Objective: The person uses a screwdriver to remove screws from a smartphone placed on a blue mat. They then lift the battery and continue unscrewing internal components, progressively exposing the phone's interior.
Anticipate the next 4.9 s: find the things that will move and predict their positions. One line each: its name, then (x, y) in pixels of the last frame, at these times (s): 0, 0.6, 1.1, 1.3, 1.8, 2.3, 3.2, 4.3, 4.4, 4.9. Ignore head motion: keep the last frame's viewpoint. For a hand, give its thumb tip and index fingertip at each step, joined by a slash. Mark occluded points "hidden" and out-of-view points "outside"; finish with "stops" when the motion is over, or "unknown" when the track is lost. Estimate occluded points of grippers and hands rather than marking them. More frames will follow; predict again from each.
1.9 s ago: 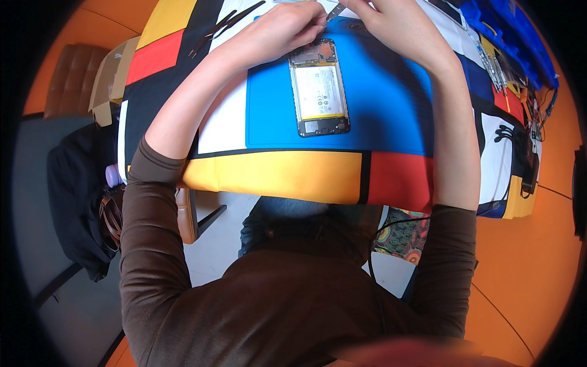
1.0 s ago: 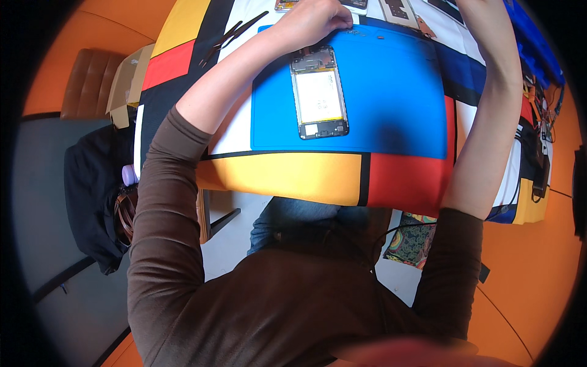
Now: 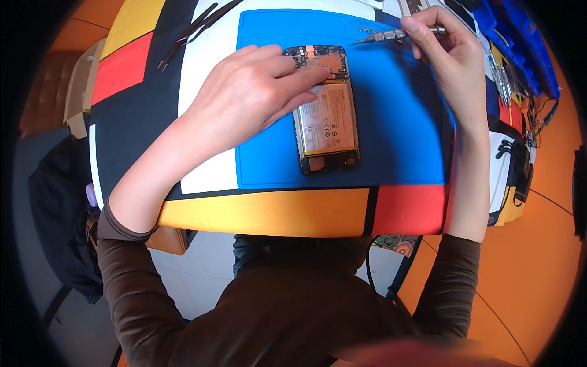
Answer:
silver precision screwdriver: (400, 34) (391, 39) (391, 46) (395, 46) (388, 51) (383, 53) (380, 58) (371, 57) stops
left hand: (307, 96)/(321, 73) (300, 100)/(317, 74) (302, 97)/(323, 67) (303, 98)/(321, 67) (303, 99)/(320, 68) (304, 98)/(321, 67) (313, 81)/(321, 57) (327, 80)/(333, 68) (329, 79)/(334, 66) (332, 75)/(327, 64)
right hand: (403, 27)/(410, 33) (385, 30)/(393, 37) (379, 51)/(385, 50) (385, 43)/(393, 46) (379, 44)/(392, 50) (375, 50)/(405, 60) (391, 50)/(398, 48) (376, 51)/(385, 51) (376, 53)/(384, 50) (359, 39)/(360, 31)

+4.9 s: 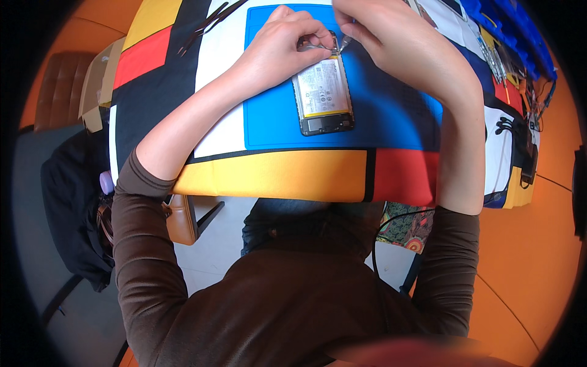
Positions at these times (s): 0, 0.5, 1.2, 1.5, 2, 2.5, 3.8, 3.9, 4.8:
right hand: (337, 16)/(340, 13) (354, 17)/(355, 16) (349, 16)/(346, 10) (347, 19)/(344, 16) (350, 16)/(346, 14) (352, 19)/(342, 13) (339, 13)/(334, 16) (342, 16)/(336, 20) (353, 32)/(344, 23)

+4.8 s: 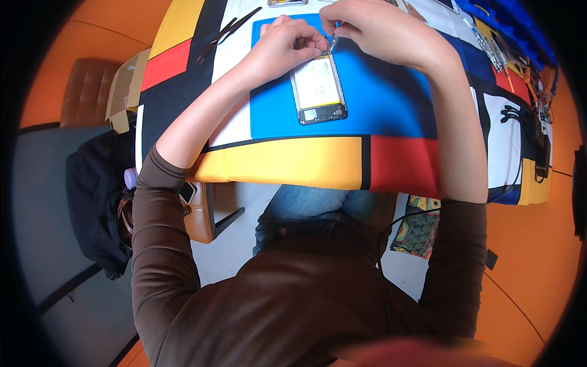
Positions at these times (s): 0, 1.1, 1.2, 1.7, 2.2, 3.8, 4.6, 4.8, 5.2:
silver precision screwdriver: (337, 37) (335, 38) (337, 40) (338, 36) (333, 39) (382, 21) (379, 17) (376, 17) (375, 23)
left hand: (321, 54)/(323, 47) (322, 52)/(318, 46) (320, 52)/(317, 47) (320, 56)/(323, 51) (321, 58)/(322, 51) (317, 24)/(309, 25) (318, 13)/(316, 18) (312, 27)/(314, 27) (311, 37)/(312, 36)
right hand: (333, 31)/(327, 26) (345, 27)/(321, 20) (343, 30)/(324, 23) (341, 25)/(336, 24) (334, 22)/(324, 21) outside (378, 7)/(386, 11) (371, 11)/(374, 15) (373, 19)/(376, 23)

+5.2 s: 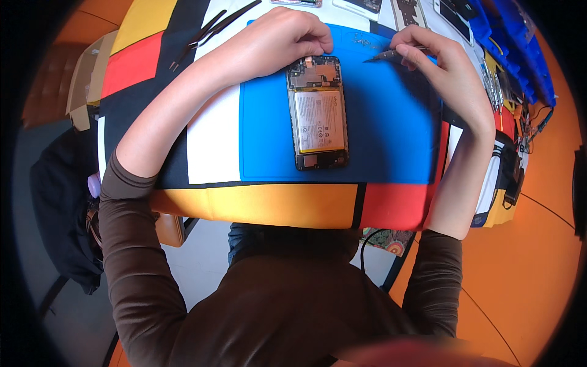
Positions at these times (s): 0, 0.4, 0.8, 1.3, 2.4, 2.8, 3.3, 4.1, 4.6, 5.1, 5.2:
silver precision screwdriver: (398, 53) (403, 61) (399, 56) (405, 83) (432, 98) (391, 116) (338, 142) (347, 167) (358, 145) (451, 24) (441, 26)
white phone battery with yellow edges: (320, 120) (320, 120) (320, 120) (320, 120) (320, 120) (320, 120) (320, 120) (327, 116) (330, 104) (438, 32) hidden
left hand: (318, 50)/(317, 47) (321, 53)/(325, 52) (323, 52)/(325, 52) (316, 90)/(318, 86) (292, 90)/(300, 70) (301, 118)/(305, 62) (297, 116)/(297, 48) (294, 116)/(302, 57) (303, 116)/(317, 94) (308, 113)/(304, 52) (308, 113)/(304, 53)
right hand: (399, 50)/(398, 52) (396, 64)/(401, 60) (387, 59)/(394, 55) (405, 81)/(410, 80) (446, 79)/(423, 83) (375, 113)/(376, 101) (343, 144)/(333, 131) (354, 154)/(341, 145) (349, 128)/(342, 104) (436, 8)/(437, 6) (432, 20)/(433, 15)

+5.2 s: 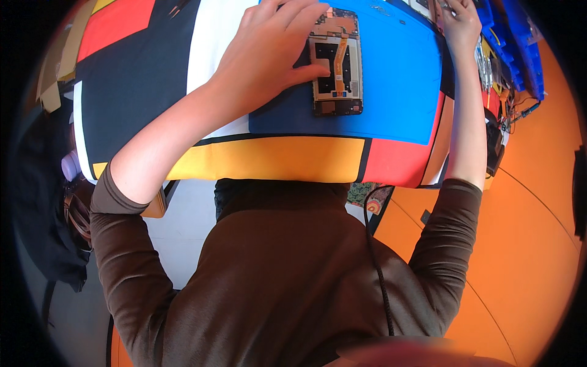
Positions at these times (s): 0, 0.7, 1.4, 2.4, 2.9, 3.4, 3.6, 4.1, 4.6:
silver precision screwdriver: (449, 9) (471, 34) (418, 99) (406, 115) (402, 110) (399, 110) (399, 108) (389, 104) (393, 105)
left hand: (320, 68)/(324, 9) (319, 68)/(322, 12) (316, 73)/(332, 20) (317, 74)/(336, 22) (316, 73)/(341, 22) (317, 74)/(344, 23) (319, 76)/(350, 36) (352, 88)/(356, 83) (350, 93)/(355, 87)
right hand: (440, 2)/outside (474, 37)/(460, 30) (424, 87)/(419, 89) (406, 108)/(403, 106) (398, 104)/(396, 101) (391, 105)/(391, 102) (390, 108)/(390, 103) (385, 92)/(407, 114) (379, 106)/(401, 102)

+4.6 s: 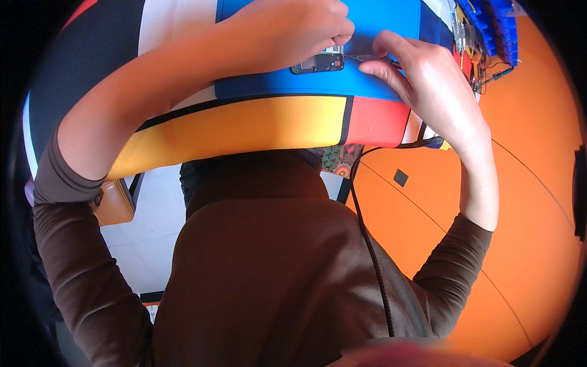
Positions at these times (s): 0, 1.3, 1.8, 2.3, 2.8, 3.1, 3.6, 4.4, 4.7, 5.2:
silver precision screwdriver: (378, 60) (388, 50) (385, 57) stops
left hand: (327, 48)/(332, 42) (329, 49)/(332, 42) (327, 48)/(335, 41) (329, 45)/(336, 39) (331, 40)/(332, 37) (334, 36)/(332, 34) (338, 36)/(333, 33) (335, 35)/(329, 34) stops
right hand: (363, 61)/(385, 57) (390, 49)/(391, 45) (396, 50)/(387, 43) (392, 45)/(381, 38) (391, 49)/(393, 45) (396, 49)/(392, 43) (399, 46)/(395, 36) (399, 53)/(392, 40) (397, 53)/(393, 38) (399, 47)/(394, 34)

